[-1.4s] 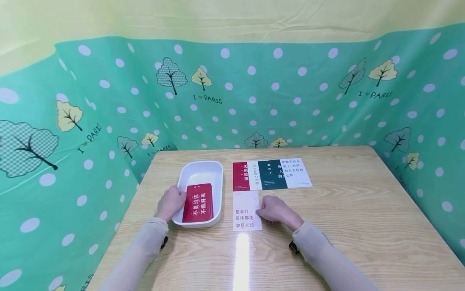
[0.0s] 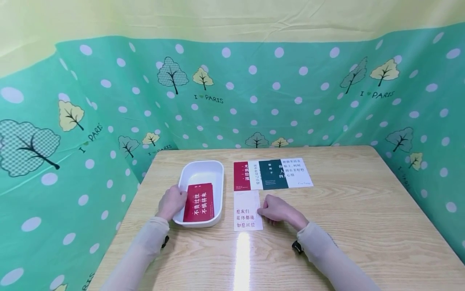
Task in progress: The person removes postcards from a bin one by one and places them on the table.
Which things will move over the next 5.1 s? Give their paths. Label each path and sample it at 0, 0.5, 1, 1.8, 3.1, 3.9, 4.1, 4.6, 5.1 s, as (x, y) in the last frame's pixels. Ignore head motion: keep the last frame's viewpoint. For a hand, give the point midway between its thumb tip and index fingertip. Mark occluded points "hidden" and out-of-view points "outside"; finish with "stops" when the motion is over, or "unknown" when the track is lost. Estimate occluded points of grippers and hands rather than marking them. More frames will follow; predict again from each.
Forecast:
right hand: (259, 215) (250, 205) (225, 183) (200, 186) (199, 187) (195, 192) (196, 190) (194, 199) (197, 197)

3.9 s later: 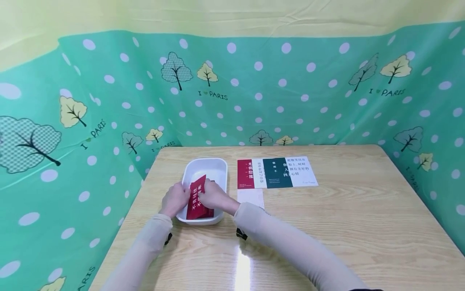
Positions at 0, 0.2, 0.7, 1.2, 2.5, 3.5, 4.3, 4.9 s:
red postcard with large white characters: (197, 197) (197, 197) (195, 197) (197, 196) (206, 189) (215, 186) (223, 184) (233, 187)
right hand: (198, 190) (199, 188) (198, 197) (201, 195) (212, 189) (222, 186) (233, 186) (243, 188)

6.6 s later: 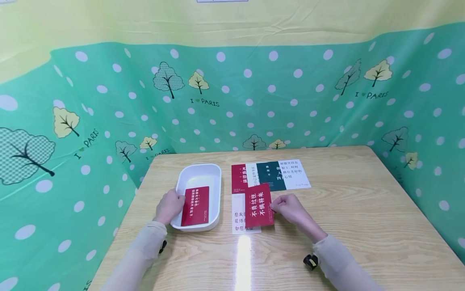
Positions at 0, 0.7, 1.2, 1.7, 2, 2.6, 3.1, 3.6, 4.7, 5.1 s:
right hand: (270, 209) (274, 214) stops

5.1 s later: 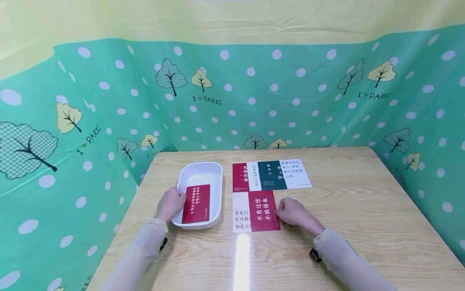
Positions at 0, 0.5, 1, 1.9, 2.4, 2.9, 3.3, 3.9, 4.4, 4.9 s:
red postcard with large white characters: (264, 211) (264, 211) (264, 212) (256, 203) stops
right hand: (276, 216) (276, 215) (276, 214) (246, 181) (208, 176) (194, 195) (196, 198) (201, 196) stops

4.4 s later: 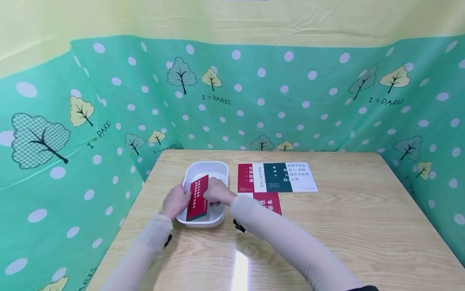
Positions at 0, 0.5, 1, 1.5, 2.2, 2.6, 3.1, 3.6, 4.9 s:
red postcard with small white text: (198, 197) (201, 197) (203, 197) (205, 196) (207, 195) (208, 194) (212, 192) (218, 193) (246, 191)
right hand: (205, 194) (207, 196) (206, 197) (209, 194) (212, 194) (214, 193) (219, 191) (225, 192) (257, 192)

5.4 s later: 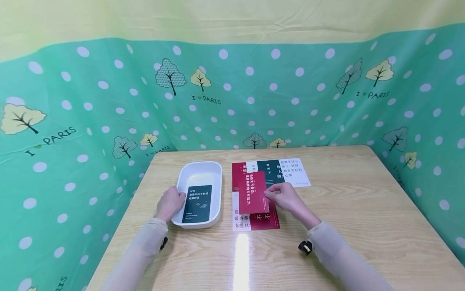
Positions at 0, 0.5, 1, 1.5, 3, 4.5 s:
red postcard with small white text: (254, 192) (265, 198) (272, 202) (277, 206) stops
right hand: (263, 194) (276, 199) (282, 205) (287, 209) (290, 214) (289, 213)

